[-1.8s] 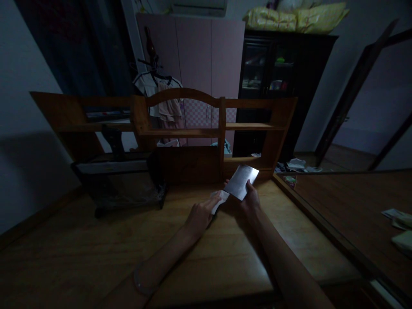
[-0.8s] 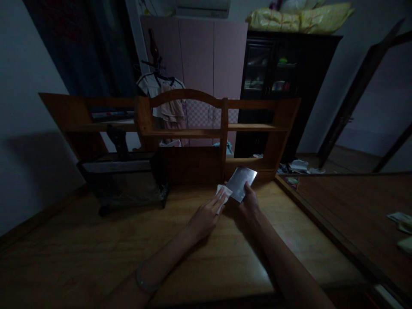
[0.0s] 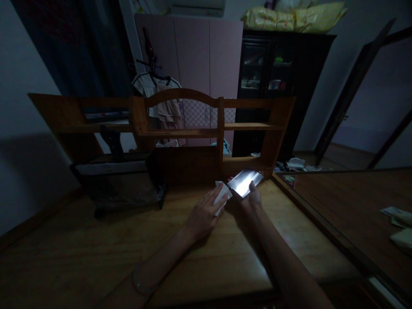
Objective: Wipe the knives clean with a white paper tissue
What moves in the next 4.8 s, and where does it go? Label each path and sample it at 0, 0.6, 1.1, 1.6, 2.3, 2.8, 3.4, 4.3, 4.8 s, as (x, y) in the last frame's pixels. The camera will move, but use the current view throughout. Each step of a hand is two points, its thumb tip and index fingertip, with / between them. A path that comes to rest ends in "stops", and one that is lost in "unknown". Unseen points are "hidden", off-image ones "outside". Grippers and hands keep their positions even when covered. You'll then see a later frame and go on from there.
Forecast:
right hand: (251, 181)/(236, 177) (249, 180)/(236, 177) (248, 180)/(233, 178) (247, 180)/(232, 178) (246, 180)/(231, 179) (249, 180)/(234, 177) (247, 180)/(234, 178) (247, 180)/(233, 178) (243, 179)/(228, 179)

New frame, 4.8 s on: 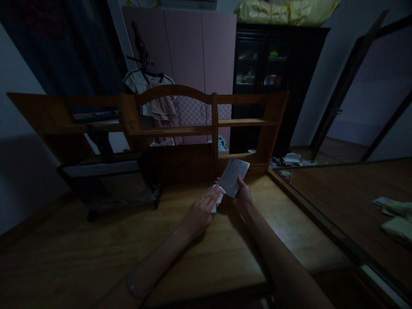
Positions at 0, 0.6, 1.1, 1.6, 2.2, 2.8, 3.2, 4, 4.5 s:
steel cleaver with black handle: (230, 182) (239, 181) (230, 183) (231, 183) (231, 183) (237, 181) (241, 180) (237, 179) (236, 179)
white paper tissue: (218, 197) (218, 196) (218, 197) (218, 195) (219, 198) (219, 197) (214, 193) (207, 202) (206, 200)
left hand: (215, 206)/(224, 191) (213, 208)/(223, 192) (215, 207)/(223, 191) (215, 208)/(225, 193) (215, 208)/(225, 193) (214, 209)/(226, 193) (212, 201)/(219, 188) (200, 189)/(214, 188) (206, 195)/(211, 189)
right hand: (238, 175)/(223, 176) (250, 176)/(237, 174) (238, 176)/(225, 177) unknown

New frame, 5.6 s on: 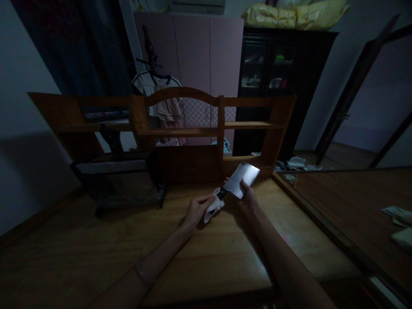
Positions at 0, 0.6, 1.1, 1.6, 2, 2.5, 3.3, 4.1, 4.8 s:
steel cleaver with black handle: (235, 185) (227, 189) (235, 184) (232, 186) (229, 188) (227, 190) (229, 189) (238, 183) (239, 183)
white paper tissue: (214, 206) (214, 200) (215, 199) (215, 200) (214, 201) (216, 208) (221, 207) (217, 209) (208, 195)
left hand: (215, 197)/(218, 196) (215, 197)/(215, 192) (216, 197)/(215, 192) (215, 198)/(214, 193) (215, 197)/(214, 192) (215, 197)/(219, 200) (216, 195)/(223, 204) (210, 193)/(216, 203) (209, 191)/(212, 188)
right hand: (240, 180)/(232, 178) (230, 181)/(222, 182) (240, 179)/(232, 177) unknown

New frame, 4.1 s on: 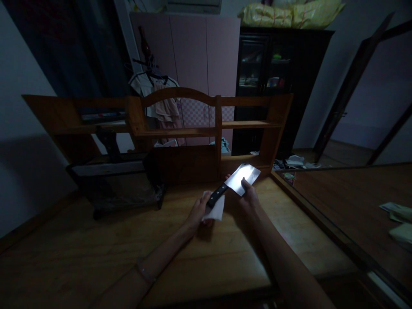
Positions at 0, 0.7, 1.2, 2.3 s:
white paper tissue: (216, 209) (207, 196) (208, 198) (214, 196)
left hand: (208, 193)/(215, 203) (207, 191)/(210, 188) (210, 192)/(214, 191) (215, 198)/(219, 192)

